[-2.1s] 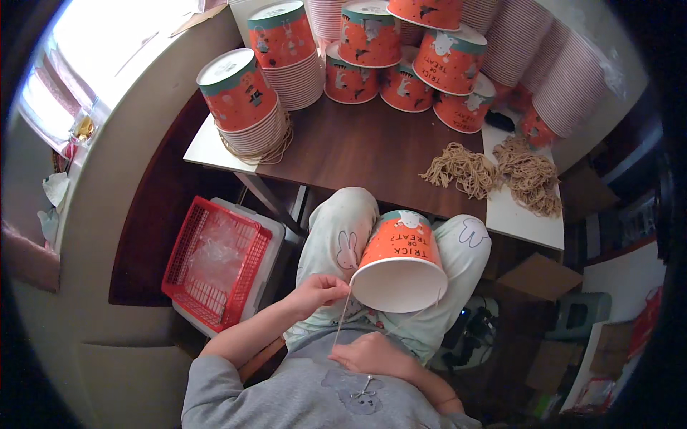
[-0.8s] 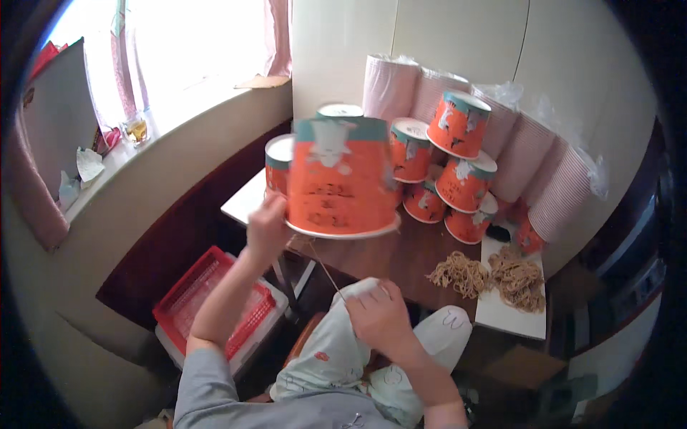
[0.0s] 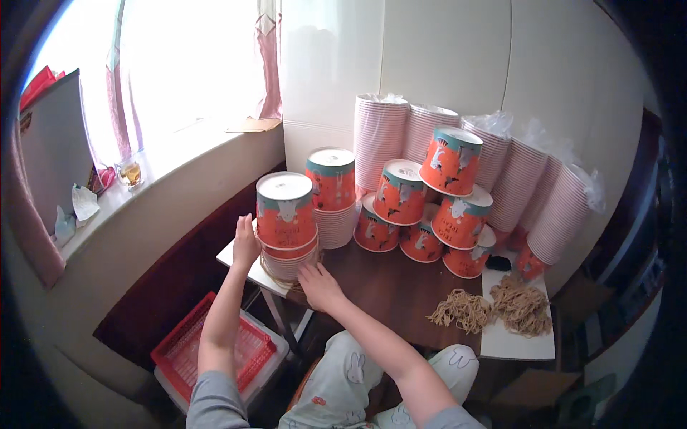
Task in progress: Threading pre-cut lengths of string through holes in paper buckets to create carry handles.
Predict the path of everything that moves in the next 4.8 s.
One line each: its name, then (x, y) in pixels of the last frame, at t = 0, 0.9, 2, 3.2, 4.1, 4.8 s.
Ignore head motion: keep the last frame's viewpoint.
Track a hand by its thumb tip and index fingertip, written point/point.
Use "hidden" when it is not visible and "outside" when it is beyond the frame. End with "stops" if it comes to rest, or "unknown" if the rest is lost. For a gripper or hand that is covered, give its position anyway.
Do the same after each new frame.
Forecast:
orange Halloween paper bucket: (451, 161) (451, 161) (454, 165) (409, 363) stops
length of tan string: hidden hidden hidden hidden (510, 250) (446, 345)
left hand: (253, 232)/(249, 214) (319, 213)/(309, 196) (415, 160)/(411, 159) (380, 379)/(378, 347) (353, 383)/(351, 358) (359, 376)/(362, 365)

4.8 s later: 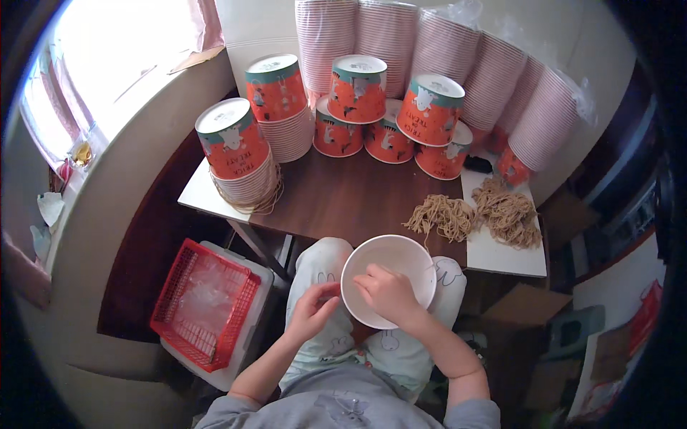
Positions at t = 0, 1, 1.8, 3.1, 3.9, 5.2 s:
length of tan string: (426, 257) (419, 268) (419, 265) (353, 270) (342, 290) (345, 284)
left hand: (336, 301)/(338, 287) (335, 290)/(340, 278) (323, 285)/(324, 280) (345, 269)/(348, 273) (338, 281)/(334, 278) (343, 293)/(340, 283)
right hand: (362, 285)/(360, 285) (351, 287)/(353, 284) (363, 288)/(360, 276) (360, 278)/(359, 270) (341, 306)/(346, 305) (347, 282)/(350, 280)

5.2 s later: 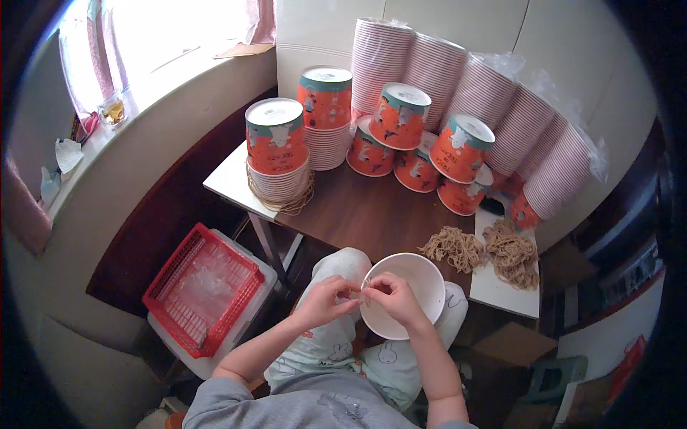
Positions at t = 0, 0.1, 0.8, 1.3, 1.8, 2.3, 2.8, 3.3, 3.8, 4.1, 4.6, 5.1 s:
length of tan string: (361, 293) (360, 292) (363, 290) (362, 291) (361, 297) (361, 299) (368, 295) (366, 292) (369, 295) (368, 293) (362, 293) (362, 315)
left hand: (358, 301)/(357, 291) (356, 299)/(355, 290) (357, 291)/(358, 285) (359, 293)/(360, 285) (356, 297)/(359, 300) (354, 297)/(357, 300) (361, 289)/(364, 293) (356, 298)/(360, 290) (364, 299)/(363, 293) (363, 297)/(361, 291) (353, 294)/(349, 288) (357, 316)/(356, 312)
right hand: (364, 291)/(366, 290) (364, 292)/(366, 290) (365, 293)/(366, 289) (365, 297)/(366, 292) (365, 300)/(367, 296) (369, 303)/(370, 295) (367, 301)/(373, 297) (375, 299)/(377, 296) (374, 299)/(375, 293) (372, 299)/(372, 294) (371, 299)/(371, 296) (368, 319)/(370, 315)

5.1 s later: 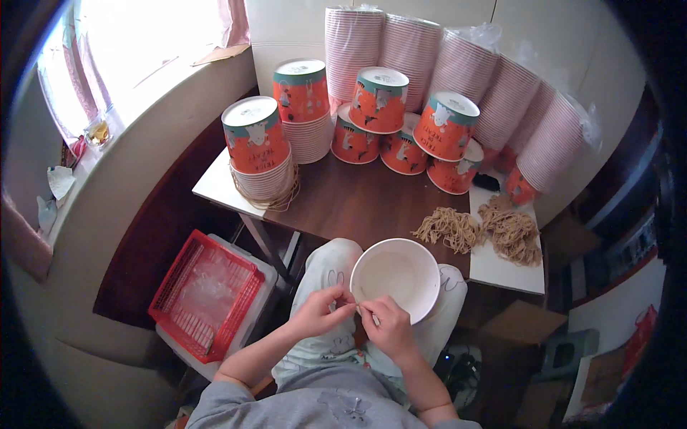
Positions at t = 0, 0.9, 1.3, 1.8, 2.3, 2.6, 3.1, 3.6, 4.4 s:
orange Halloween paper bucket: (394, 282) (394, 282) (394, 282) (389, 293) (386, 293) (386, 294) (384, 295) (384, 295) (409, 290)
length of tan string: (357, 306) (360, 310) (356, 317) (339, 327) (334, 335) (335, 334) (340, 328) (343, 330) (456, 352)
left hand: (352, 308)/(351, 304) (350, 314)/(352, 310) (339, 315)/(345, 310) (328, 346)/(326, 343) (322, 355)/(322, 358) (327, 352)/(329, 356) (337, 328)/(338, 332) (335, 322)/(335, 324) (361, 281)/(363, 259)
right hand: (363, 309)/(365, 305) (366, 316)/(368, 314) (365, 324)/(368, 323) (323, 370)/(328, 372) (319, 374)/(325, 375) (321, 374)/(326, 372) (311, 403)/(309, 398) (310, 402)/(304, 397) (524, 364)/(496, 369)

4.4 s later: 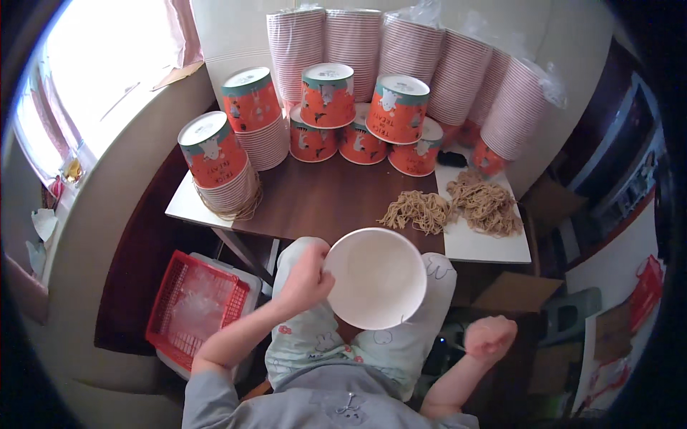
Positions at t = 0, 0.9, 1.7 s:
orange Halloween paper bucket: (376, 278) (354, 300) (356, 300)
length of tan string: (432, 336) (372, 301) (386, 322)
left hand: (328, 275)/(326, 253) (344, 326)/(347, 316) (312, 304)/(318, 295)
right hand: (508, 340)/(481, 349) (346, 297)/(350, 298) (327, 296)/(328, 291)

